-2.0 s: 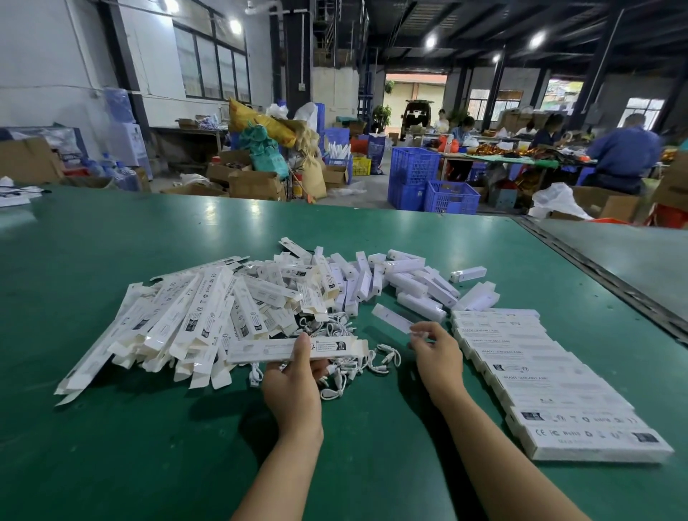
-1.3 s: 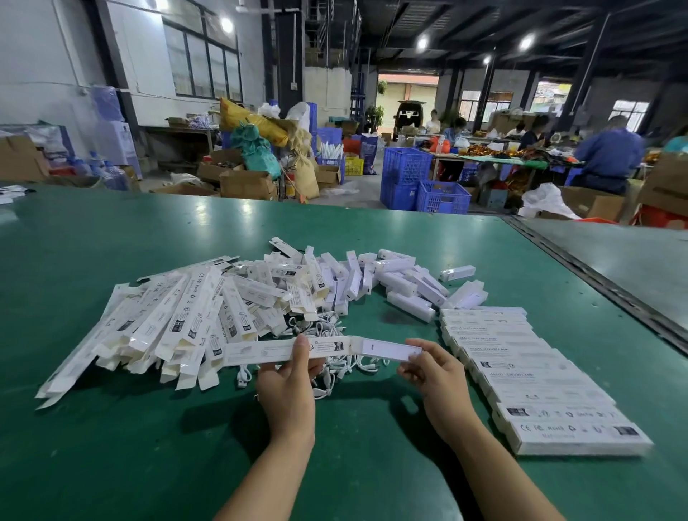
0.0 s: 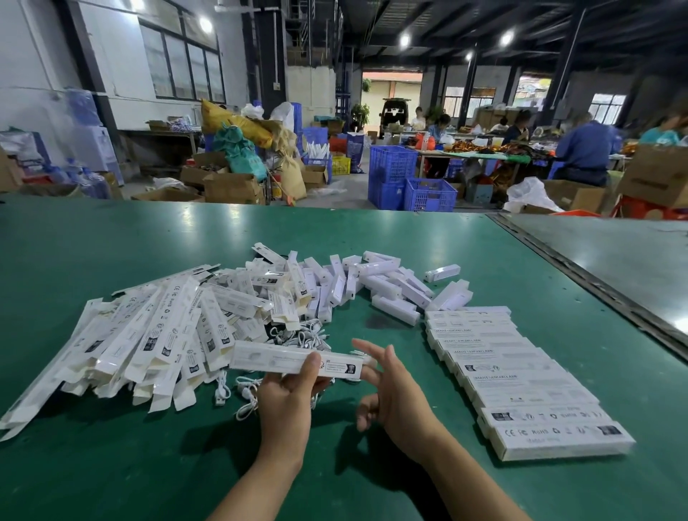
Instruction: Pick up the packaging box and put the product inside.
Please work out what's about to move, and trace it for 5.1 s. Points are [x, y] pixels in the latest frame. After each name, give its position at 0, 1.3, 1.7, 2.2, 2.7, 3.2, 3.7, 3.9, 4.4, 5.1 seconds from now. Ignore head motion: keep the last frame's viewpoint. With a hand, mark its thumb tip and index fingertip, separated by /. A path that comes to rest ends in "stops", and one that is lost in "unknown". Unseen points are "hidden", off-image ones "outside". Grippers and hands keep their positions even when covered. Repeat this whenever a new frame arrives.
long white printed packaging box: [297, 361] [272, 362] [276, 362] [274, 362] [277, 360] [289, 362] [292, 362] [292, 361] [305, 352] [311, 338]
coiled white cable: [362, 371] [362, 371] [379, 370] [384, 370] [361, 366] [355, 375] hidden hidden hidden hidden
left hand: [313, 356]/[310, 350] [277, 351]/[282, 355] [280, 351]/[287, 360] [280, 351]/[286, 358] [286, 350]/[290, 356] [304, 355]/[300, 351] [306, 355]/[305, 355] [306, 355]/[307, 354] [310, 359]/[267, 328] [349, 379]/[334, 338]
right hand: [384, 346]/[347, 341] [394, 356]/[400, 343] [372, 364]/[381, 356] [385, 368]/[391, 345] [363, 371]/[353, 349] [353, 381]/[354, 367] [351, 378]/[356, 358] [352, 380]/[352, 362] [355, 383]/[361, 389] [352, 380]/[344, 386]

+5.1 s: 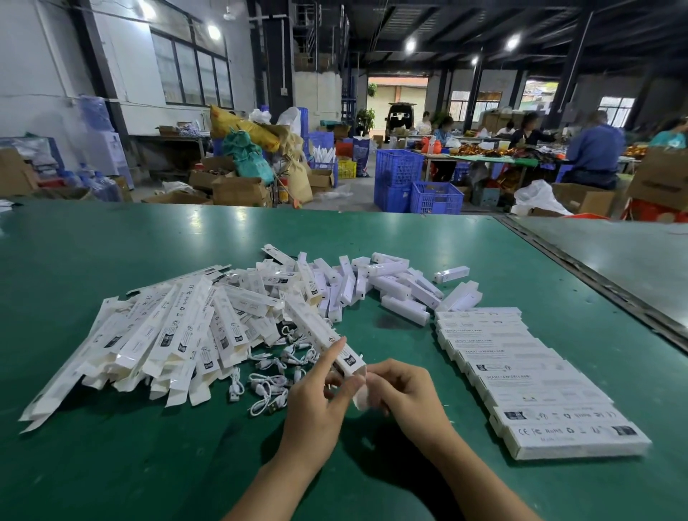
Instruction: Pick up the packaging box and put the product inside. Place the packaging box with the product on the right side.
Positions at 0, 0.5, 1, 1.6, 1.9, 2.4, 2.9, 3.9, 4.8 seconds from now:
long white printed packaging box: [325, 334] [328, 342] [333, 342] [327, 341] [327, 340] [336, 342] [355, 314] [477, 318] [477, 318]
left hand: [362, 375]/[347, 335] [344, 358]/[344, 341] [333, 362]/[350, 345] [332, 361]/[347, 347] [334, 361]/[348, 348] [344, 367]/[359, 355] [346, 375]/[356, 335] [340, 383]/[350, 348] [326, 371]/[337, 348]
right hand: [365, 377]/[357, 382] [367, 385]/[348, 365] [352, 378]/[355, 358] [359, 372]/[355, 366] [357, 374]/[354, 369] [354, 377]/[363, 367] [365, 361]/[355, 376] [420, 321]/[428, 313] [403, 322]/[409, 313]

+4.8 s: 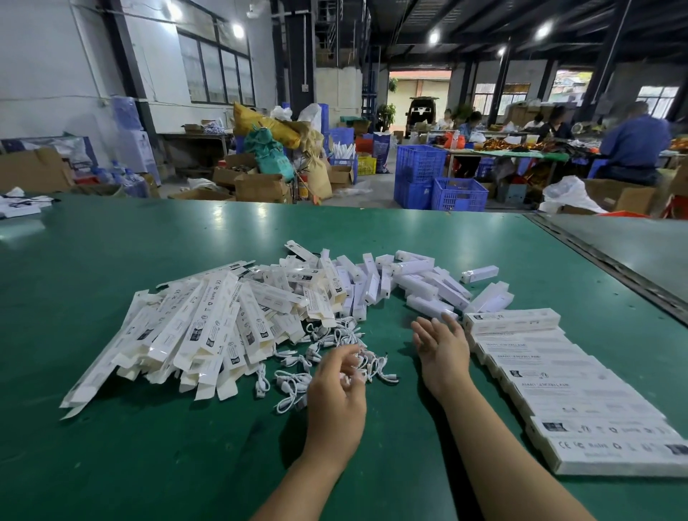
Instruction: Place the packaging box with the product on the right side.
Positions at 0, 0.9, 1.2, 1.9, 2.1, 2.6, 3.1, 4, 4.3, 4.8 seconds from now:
long white printed packaging box: [209, 317] [229, 311] [232, 312] [245, 308] [245, 308] [255, 298] [370, 334] [390, 377] [382, 378] [398, 403]
left hand: [354, 372]/[366, 349] [247, 362]/[217, 334] [254, 350]/[223, 331] [270, 353]/[250, 327] [284, 350]/[257, 321] [254, 332]/[245, 305] [346, 360]/[349, 332] [426, 400]/[372, 344] [414, 392]/[375, 353] [410, 406]/[414, 373]
right hand: [432, 323]/[438, 314] [409, 333]/[403, 331] [411, 333]/[403, 331] [410, 335]/[402, 333] [409, 336]/[401, 333] [406, 338]/[399, 335] [401, 319]/[390, 333] [395, 345]/[387, 341] [380, 351]/[373, 338] [387, 341]/[376, 350]

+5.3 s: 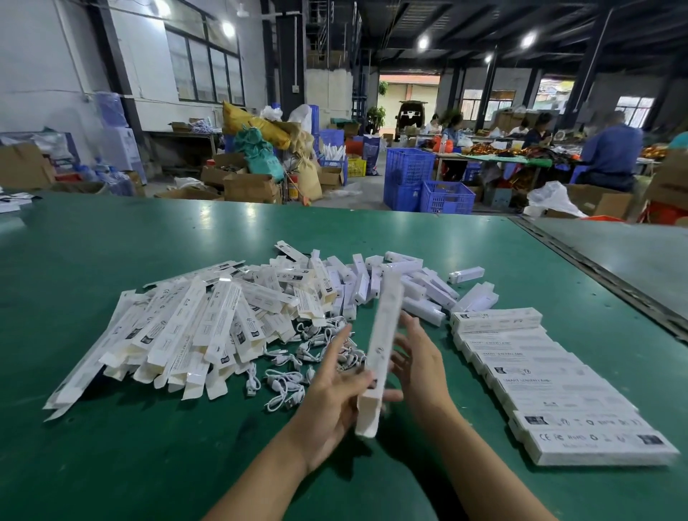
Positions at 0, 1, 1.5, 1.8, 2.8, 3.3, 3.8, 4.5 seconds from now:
long white printed packaging box: [380, 349] [332, 322] [312, 326] [307, 323] [314, 318] [305, 313] [311, 315] [331, 348]
left hand: [380, 374]/[356, 325] [337, 376]/[349, 331] [337, 359]/[332, 324] [339, 363]/[329, 325] [329, 349]/[334, 326] [326, 350]/[331, 327] [341, 362]/[339, 340] [284, 339]/[307, 336]
right hand: [407, 320]/[384, 317] [351, 360]/[360, 359] [368, 370]/[348, 359] [357, 372]/[335, 361] [346, 359]/[347, 350] [344, 363]/[346, 359] [345, 364]/[349, 354] [365, 369]/[364, 338]

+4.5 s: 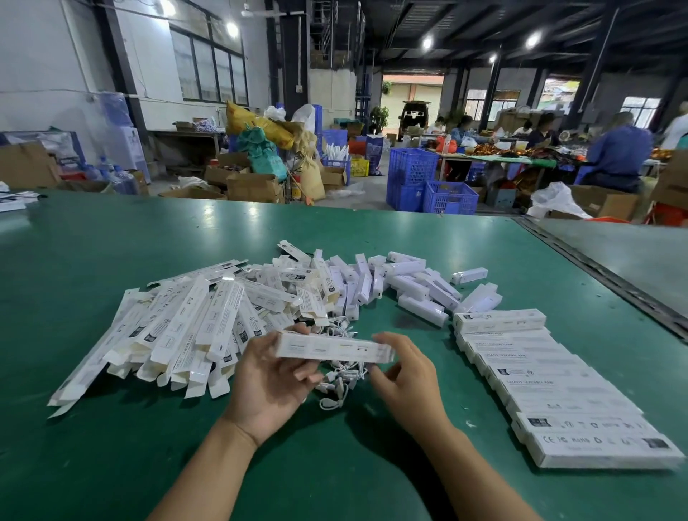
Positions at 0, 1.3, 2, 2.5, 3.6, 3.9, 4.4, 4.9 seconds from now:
long white printed packaging box: [333, 348] [290, 342] [287, 341] [283, 342] [293, 344] [295, 346] [299, 347] [319, 351]
white rectangular lamp: [365, 286] [365, 286] [374, 307] [386, 339] [393, 348] [393, 352] [375, 347] hidden
left hand: [287, 339]/[310, 335] [314, 336]/[310, 332] [308, 339]/[306, 332] [302, 338]/[303, 331] [320, 342]/[322, 337] [322, 344]/[320, 340] [325, 345]/[325, 342] [341, 351]/[343, 345]
right hand: [368, 369]/[367, 338] [339, 304]/[355, 286] [379, 320]/[383, 311] [414, 347]/[413, 350] [413, 351]/[412, 354] [412, 354]/[408, 356] [381, 361]/[377, 356] [369, 369]/[350, 366]

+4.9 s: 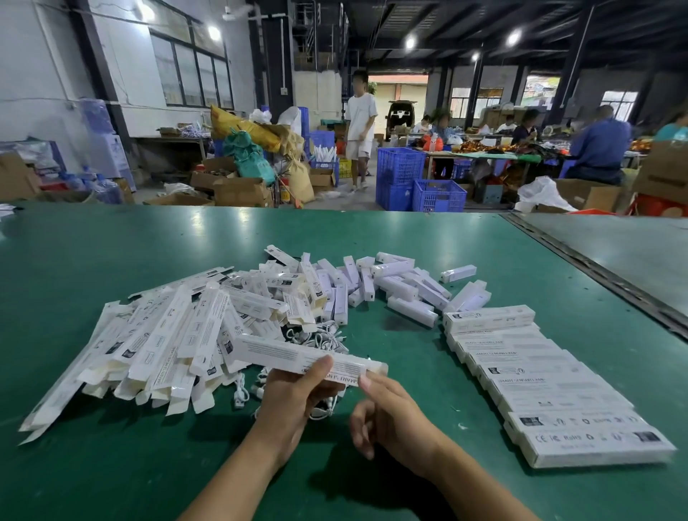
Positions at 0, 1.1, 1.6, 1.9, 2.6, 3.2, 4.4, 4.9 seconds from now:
long white printed packaging box: [304, 361] [278, 354] [276, 355] [276, 354] [277, 354] [294, 358] [321, 349] [341, 346]
coiled white cable: hidden [383, 379] [402, 390] [402, 393] [397, 380] [364, 377] hidden hidden
left hand: [327, 359]/[330, 352] [284, 342]/[284, 348] [285, 343]/[281, 347] [285, 342]/[282, 352] [289, 345]/[283, 349] [311, 353]/[298, 342] [325, 362]/[295, 322] [366, 387]/[351, 336]
right hand: [355, 378]/[336, 375] [376, 386]/[375, 370] [391, 386]/[384, 370] [404, 400]/[391, 386] [391, 381]/[392, 363] [355, 387]/[361, 371] [351, 397]/[365, 397] [364, 384]/[380, 387]

